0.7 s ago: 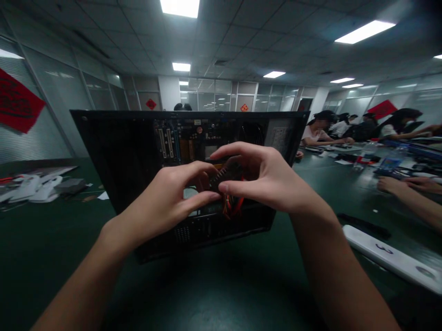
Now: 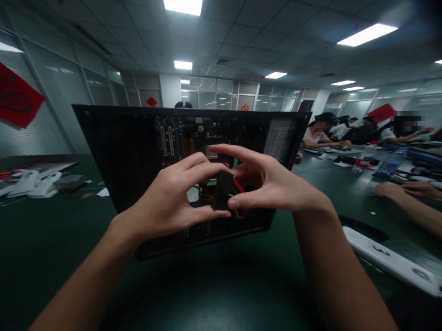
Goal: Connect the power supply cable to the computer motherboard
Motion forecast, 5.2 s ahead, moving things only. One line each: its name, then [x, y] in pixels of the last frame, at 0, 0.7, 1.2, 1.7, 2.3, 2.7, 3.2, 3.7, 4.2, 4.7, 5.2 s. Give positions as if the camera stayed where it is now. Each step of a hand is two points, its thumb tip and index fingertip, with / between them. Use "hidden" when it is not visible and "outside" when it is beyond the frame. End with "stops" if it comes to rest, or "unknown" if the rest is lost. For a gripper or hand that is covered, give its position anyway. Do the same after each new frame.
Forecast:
black power connector with multicolored wires: [223, 191] [229, 188] [216, 177] [219, 181] [219, 182] [215, 179] [209, 175] [215, 179] [214, 187] [219, 179] [222, 185]
left hand: [226, 212]/[231, 175] [243, 227]/[240, 170] [219, 189]/[217, 160] [219, 192]/[220, 164] [228, 202]/[231, 166] [224, 200]/[227, 164] [221, 197]/[220, 165] [227, 200]/[226, 165] [225, 215]/[228, 172] [212, 206]/[229, 169] [215, 206]/[228, 171]
right hand: [231, 210]/[207, 149] [234, 211]/[198, 148] [219, 188]/[207, 182] [223, 189]/[213, 197] [221, 193]/[213, 197] [220, 191]/[211, 195] [213, 187]/[209, 193] [216, 188]/[213, 193] [208, 199]/[207, 199] [200, 205]/[204, 199] [196, 207]/[199, 202]

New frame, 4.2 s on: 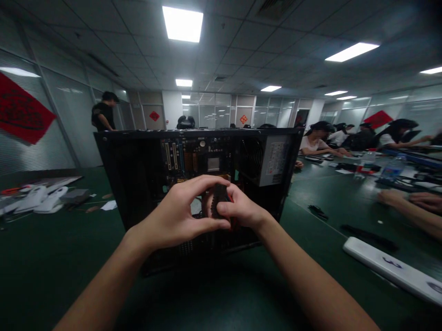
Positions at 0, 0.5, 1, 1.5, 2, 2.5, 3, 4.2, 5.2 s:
black power connector with multicolored wires: [219, 200] [224, 194] [227, 199] [223, 197] [214, 206] [208, 202] [204, 196] [211, 173] [210, 178]
left hand: [230, 228]/[231, 186] [217, 219]/[232, 184] [221, 219]/[231, 186] [218, 216]/[229, 185] [218, 222]/[223, 184] [218, 224]/[222, 184] [211, 220]/[214, 185] [224, 193]/[227, 184] [218, 194]/[223, 189]
right hand: [214, 213]/[212, 212] [208, 219]/[210, 212] [203, 221]/[206, 216] [201, 216]/[204, 215] [202, 199]/[202, 211] [205, 176]/[192, 199] [216, 177]/[213, 181] [218, 171]/[217, 166] [214, 172]/[214, 164]

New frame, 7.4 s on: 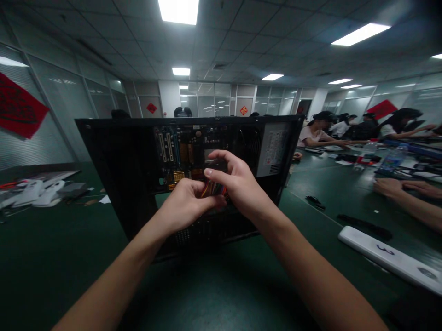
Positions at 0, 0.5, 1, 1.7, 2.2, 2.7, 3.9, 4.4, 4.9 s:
black power connector with multicolored wires: [215, 166] [219, 165] [215, 169] [213, 170] [214, 175] [215, 176] [207, 161] [198, 165] [207, 169]
left hand: [226, 200]/[221, 209] [226, 196]/[228, 207] [220, 194]/[212, 202] [218, 183]/[220, 209] unknown
right hand: [204, 171]/[208, 159] [205, 169]/[209, 158] [204, 169]/[210, 160] [205, 166]/[204, 163] [202, 182]/[199, 165] [205, 185]/[200, 166] [215, 161]/[205, 141] unknown

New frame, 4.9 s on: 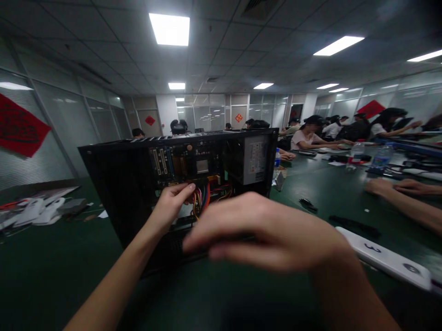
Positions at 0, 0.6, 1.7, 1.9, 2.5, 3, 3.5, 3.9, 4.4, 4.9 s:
black power connector with multicolored wires: [197, 182] [197, 186] [199, 188] [200, 188] [199, 188] [203, 191] stops
left hand: [197, 187]/[196, 198] [198, 191]/[203, 191] [194, 196]/[199, 184] [195, 195]/[201, 185] [199, 189]/[204, 183] [201, 200]/[201, 197] [202, 199]/[200, 198] [200, 199]/[199, 195] stops
right hand: [210, 222]/[187, 214] [209, 189]/[194, 184] [208, 191]/[196, 186] [207, 192]/[197, 188] [209, 188]/[201, 184] [212, 197]/[210, 196] [214, 197]/[206, 198] [212, 195]/[207, 193] [212, 196]/[206, 194] [208, 196]/[204, 196]

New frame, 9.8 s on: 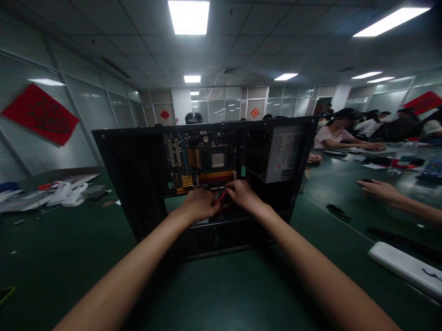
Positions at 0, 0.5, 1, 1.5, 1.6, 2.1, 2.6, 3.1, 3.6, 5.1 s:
left hand: [220, 203]/[212, 209] [223, 202]/[213, 208] [214, 191]/[214, 190] [214, 191]/[213, 192] stops

